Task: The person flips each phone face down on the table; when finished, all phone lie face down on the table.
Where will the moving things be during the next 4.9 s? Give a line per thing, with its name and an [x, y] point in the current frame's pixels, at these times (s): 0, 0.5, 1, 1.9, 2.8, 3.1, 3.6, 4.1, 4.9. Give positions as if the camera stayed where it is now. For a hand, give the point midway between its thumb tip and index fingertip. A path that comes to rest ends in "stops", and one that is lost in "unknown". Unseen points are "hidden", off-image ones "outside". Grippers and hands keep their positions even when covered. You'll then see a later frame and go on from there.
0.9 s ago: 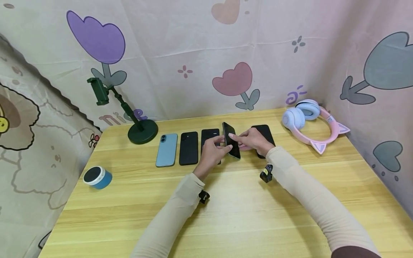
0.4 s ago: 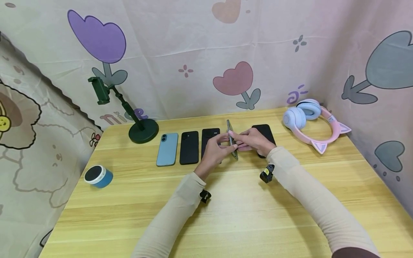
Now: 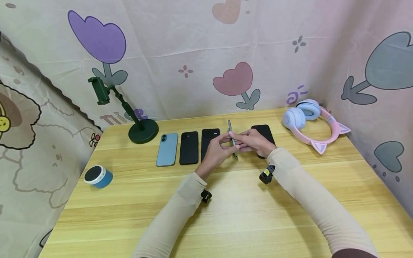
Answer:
left hand: [232, 140] [237, 141] [236, 146] [235, 150] [236, 147] [239, 144] [248, 146] [254, 155] [257, 155]
right hand: [228, 138] [229, 135] [233, 134] [236, 140] [239, 140] [246, 137] [264, 136] [269, 140] [266, 141]

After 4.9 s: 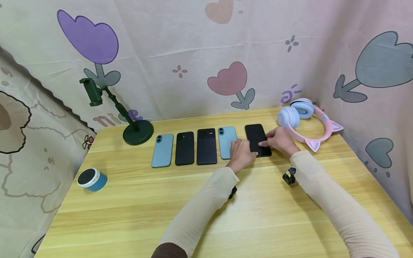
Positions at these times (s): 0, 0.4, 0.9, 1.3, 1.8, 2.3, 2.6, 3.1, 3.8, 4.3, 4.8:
black phone: [258, 140] [257, 140] [255, 139] [254, 139] [252, 138] [250, 137] [250, 136] [249, 136] [250, 135] [251, 138] [251, 140]
left hand: [252, 154] [252, 153] [249, 147] [247, 145] [246, 142] [248, 140] [248, 139] [250, 141] [253, 145] [254, 150] [255, 150]
right hand: [261, 140] [258, 140] [256, 140] [254, 140] [250, 139] [247, 136] [247, 136] [246, 135] [251, 134] [256, 137] [258, 142]

